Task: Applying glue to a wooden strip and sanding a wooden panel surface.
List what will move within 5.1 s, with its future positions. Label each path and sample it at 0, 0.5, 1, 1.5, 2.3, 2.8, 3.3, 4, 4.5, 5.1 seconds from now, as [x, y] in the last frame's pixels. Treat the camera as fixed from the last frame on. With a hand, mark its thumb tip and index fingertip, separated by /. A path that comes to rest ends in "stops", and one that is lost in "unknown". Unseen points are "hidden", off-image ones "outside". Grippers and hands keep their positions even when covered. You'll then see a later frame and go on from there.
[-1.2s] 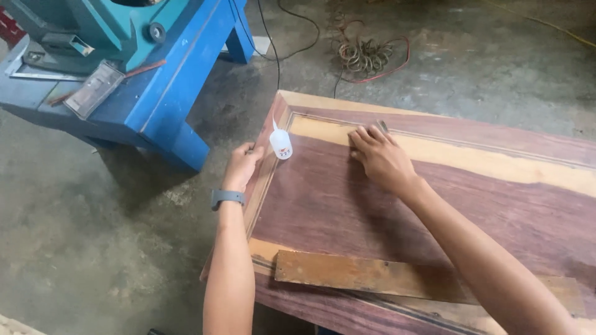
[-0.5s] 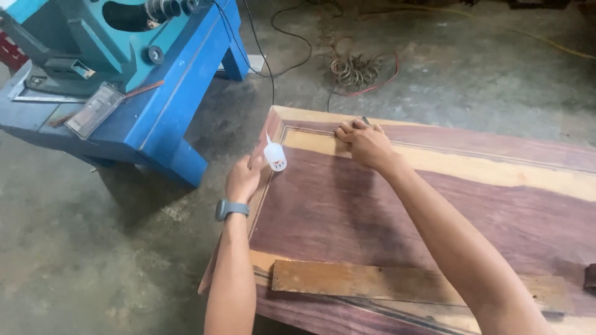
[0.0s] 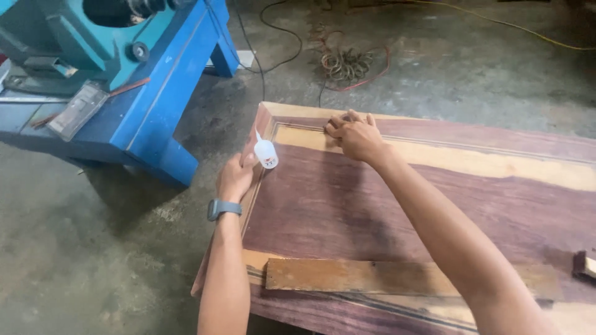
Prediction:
small brown piece of sandpaper: [345, 123] [337, 123] [348, 123] [357, 130] [357, 117] [346, 123] [352, 123] [329, 155] [341, 143] [341, 118]
left hand: [250, 156]/[246, 160] [253, 155]/[249, 164] [253, 155]/[244, 158] [223, 160]/[216, 148] [368, 178]/[365, 175] [344, 171]/[336, 173] [210, 160]/[231, 161] [227, 151]/[242, 152] [230, 148]/[247, 150] [231, 149]/[247, 150]
right hand: [335, 143]/[326, 133] [327, 144]/[318, 131] [336, 142]/[330, 125] [342, 146]/[339, 128] [333, 135]/[338, 125] [329, 143]/[329, 124] [332, 144]/[333, 125] [316, 181]/[314, 159] [330, 163]/[328, 145] [324, 139]/[327, 118]

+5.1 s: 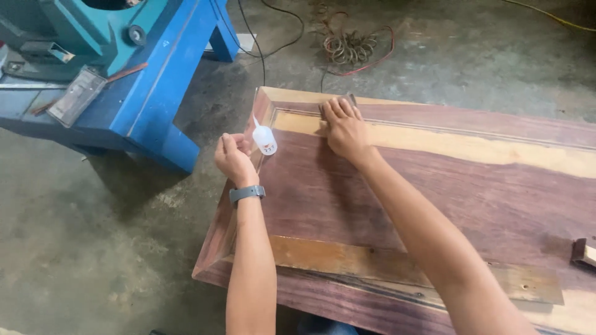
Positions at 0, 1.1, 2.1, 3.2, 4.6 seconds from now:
small brown piece of sandpaper: [339, 104] [350, 137] [339, 126] [366, 132] [370, 138]
left hand: [226, 136]/[242, 138] [359, 155]/[348, 125] [351, 138]/[348, 117] [358, 142]/[373, 123] [365, 148]/[379, 127]
right hand: [321, 126]/[324, 104] [382, 161]/[383, 131] [400, 146]/[411, 124] [418, 140]/[417, 118] [413, 132]/[411, 116]

